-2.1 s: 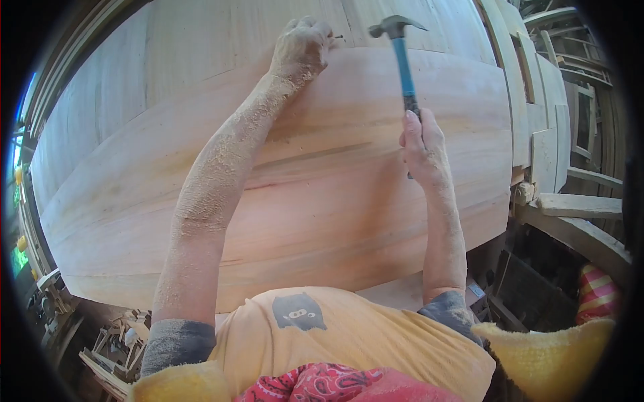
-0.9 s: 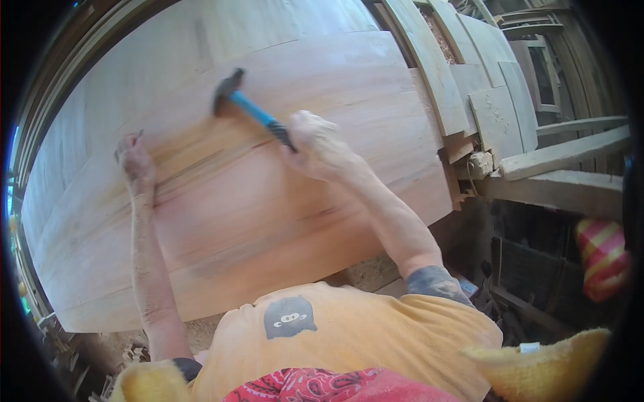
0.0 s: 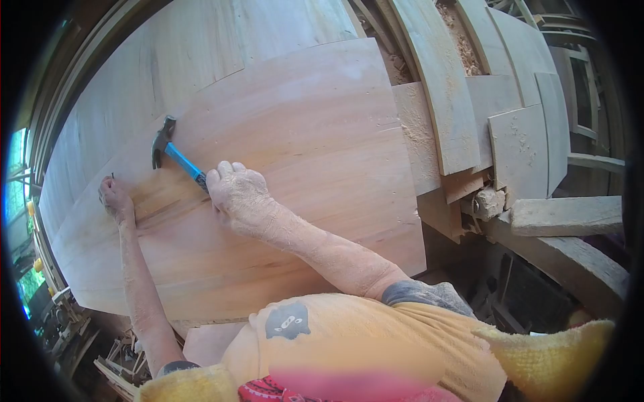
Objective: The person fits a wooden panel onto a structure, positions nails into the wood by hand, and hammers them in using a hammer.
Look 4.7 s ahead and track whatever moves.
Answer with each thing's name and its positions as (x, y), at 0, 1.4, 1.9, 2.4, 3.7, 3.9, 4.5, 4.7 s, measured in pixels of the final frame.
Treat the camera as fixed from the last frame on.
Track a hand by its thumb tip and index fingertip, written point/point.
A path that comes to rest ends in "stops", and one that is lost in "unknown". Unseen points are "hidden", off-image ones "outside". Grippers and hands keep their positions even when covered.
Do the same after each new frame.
claw hammer with blue handle: (184, 162) (182, 184) (242, 226) (303, 201) (309, 216) (304, 222) (331, 288) (290, 301)
large steel nail: (112, 177) (112, 170) (113, 173) hidden (170, 273) (209, 285) (216, 283) (216, 282)
left hand: (111, 181)/(109, 180) (113, 173)/(112, 172) (113, 177)/(111, 177) (111, 192)/(111, 191) (168, 279)/(166, 278) (202, 286)/(201, 286) (210, 284)/(209, 285) (209, 284)/(209, 285)
right hand: (222, 202)/(219, 186) (225, 219)/(219, 203) (297, 224)/(284, 212) (353, 219)/(352, 207) (327, 251)/(352, 243) (327, 258)/(353, 247) (336, 317)/(336, 309) (310, 331)/(309, 322)

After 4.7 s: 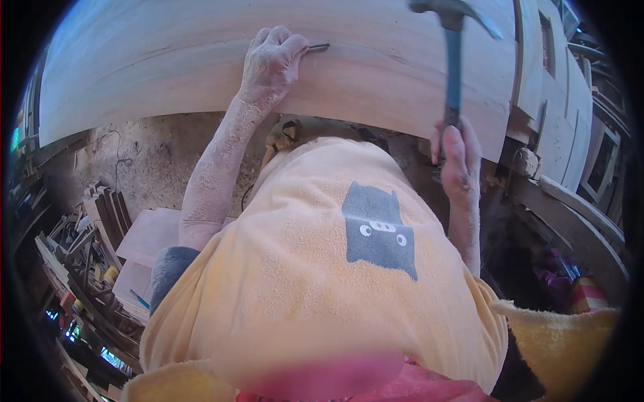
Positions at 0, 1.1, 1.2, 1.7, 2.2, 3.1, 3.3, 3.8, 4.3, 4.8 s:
claw hammer with blue handle: (454, 72) (381, 67) (412, 54) (384, 65) (401, 56) (519, 162) (521, 165) (531, 150) (531, 133) (536, 159)
large steel nail: (316, 47) (316, 48) (317, 47) (317, 48) (316, 48) (441, 116) (474, 129) (449, 104) (399, 90) (500, 135)
left hand: (300, 48)/(304, 45) (303, 49)/(304, 49) (303, 48)/(304, 47) (301, 46)/(302, 46) (302, 47)/(303, 47) (424, 106)/(431, 102) (460, 118)/(465, 115) (434, 99)/(437, 96) (381, 89)/(383, 86) (489, 126)/(494, 121)
right hand: (451, 125)/(436, 125) (397, 114)/(405, 126) (416, 108)/(412, 118) (400, 109)/(409, 123) (413, 108)/(413, 123) (507, 183)/(485, 180) (509, 188)/(488, 186) (519, 174)/(501, 173) (522, 159)/(502, 158) (528, 179)/(507, 176)

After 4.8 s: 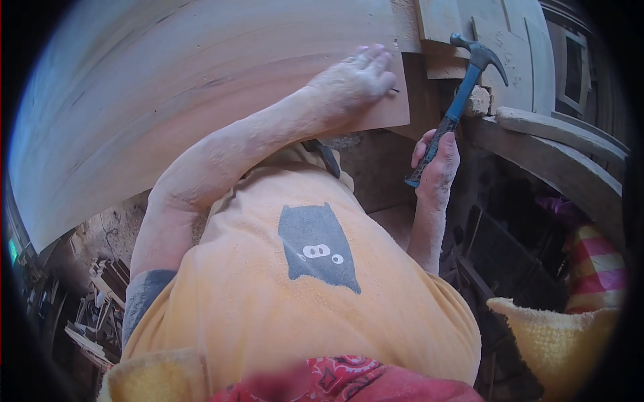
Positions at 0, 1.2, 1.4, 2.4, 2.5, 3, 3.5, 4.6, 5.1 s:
claw hammer with blue handle: (461, 99) (387, 93) (367, 93) (406, 72) (398, 68) (362, 54) (255, 64) (129, 146) (119, 128)
large steel nail: (393, 90) (318, 58) (319, 58) (286, 95) (316, 125) (223, 123) (127, 151) (101, 151) (104, 150)
left hand: (373, 86)/(378, 77) (291, 69)/(304, 61) (289, 70)/(304, 59) (264, 100)/(265, 95) (294, 127)/(295, 120) (208, 132)/(207, 132) (121, 161)/(120, 157) (99, 159)/(98, 159) (101, 162)/(100, 157)
right hand: (454, 133)/(426, 136) (389, 141)/(387, 150) (381, 138)/(386, 149) (408, 113)/(393, 128) (402, 110)/(388, 125) (373, 100)/(366, 117) (268, 107)/(279, 124) (141, 174)/(163, 167) (133, 169)/(153, 162)

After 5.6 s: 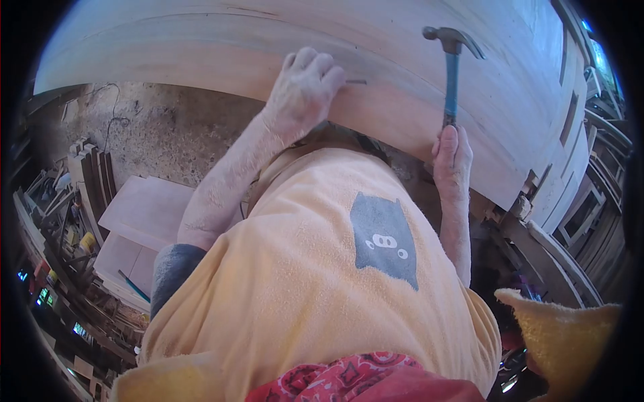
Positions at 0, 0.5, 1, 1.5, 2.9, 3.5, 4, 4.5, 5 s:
claw hammer with blue handle: (452, 86) (453, 85) (450, 85) (434, 70) outside (445, 72) (439, 77) (413, 78) (407, 75)
large steel nail: (355, 81) (275, 51) (199, 27) (198, 24) (198, 22) (325, 55) (345, 51) stops
left hand: (332, 80)/(337, 81) (259, 59)/(261, 56) (190, 37)/(190, 35) (188, 34)/(187, 32) (190, 28)/(188, 28) (308, 58)/(308, 56) (328, 55)/(328, 53) (329, 54)/(331, 54) (330, 55)/(332, 56)
right hand: (449, 126)/(440, 137) (451, 122)/(440, 134) (450, 120)/(440, 137) (437, 107)/(428, 127) (314, 25)/(329, 48) (449, 112)/(433, 127) (448, 120)/(437, 135) (430, 123)/(434, 132) (428, 118)/(436, 123)

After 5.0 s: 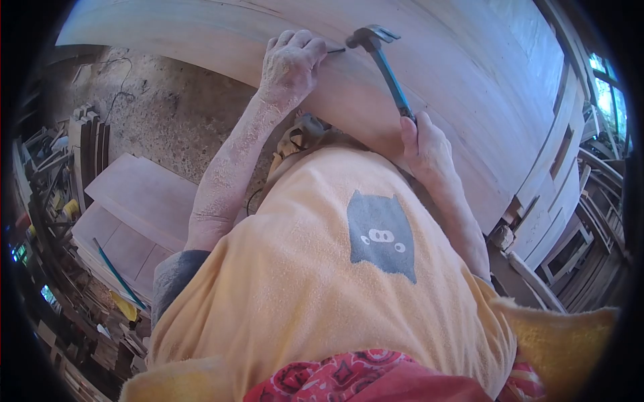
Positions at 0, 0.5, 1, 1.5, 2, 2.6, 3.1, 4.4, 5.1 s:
claw hammer with blue handle: (389, 78) (457, 68) (414, 20) (417, 16) (416, 18) outside outside outside outside
large steel nail: (335, 51) (329, 59) (231, 31) (149, 17) (181, 11) (166, 11) (161, 5) stops
left hand: (320, 53)/(321, 54) (312, 66)/(311, 64) (223, 42)/(219, 42) (145, 26)/(144, 26) (169, 22)/(170, 17) (156, 25)/(155, 21) (155, 17)/(154, 14) stops
right hand: (404, 119)/(414, 128) (456, 105)/(460, 112) (416, 47)/(419, 69) (405, 44)/(416, 63) (402, 41)/(412, 60) (371, 16)/(373, 41) outside/(225, 4) outside (206, 4)/(225, 6)

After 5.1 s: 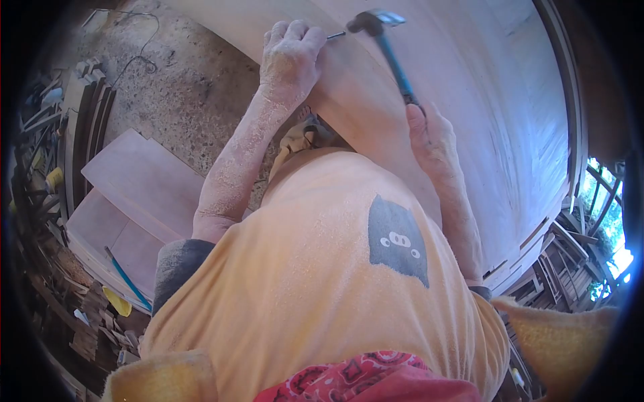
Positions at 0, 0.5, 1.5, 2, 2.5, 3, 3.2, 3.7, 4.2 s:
claw hammer with blue handle: (395, 66) (479, 129) (468, 117) (470, 123) (474, 128) (474, 129) (474, 129) (471, 128) (467, 121)
large steel nail: (334, 35) (304, 21) (364, 83) (268, 6) outside outside outside outside outside
left hand: (316, 42)/(319, 38) (287, 33)/(288, 28) (346, 83)/(346, 79) (254, 10)/(250, 9) outside outside outside outside outside
right hand: (409, 106)/(417, 116) (468, 155)/(456, 166) (461, 149)/(455, 159) (463, 149)/(456, 160) (464, 149)/(458, 163) (465, 148)/(457, 162) (466, 149)/(458, 163) (463, 149)/(461, 156) (460, 146)/(459, 158)

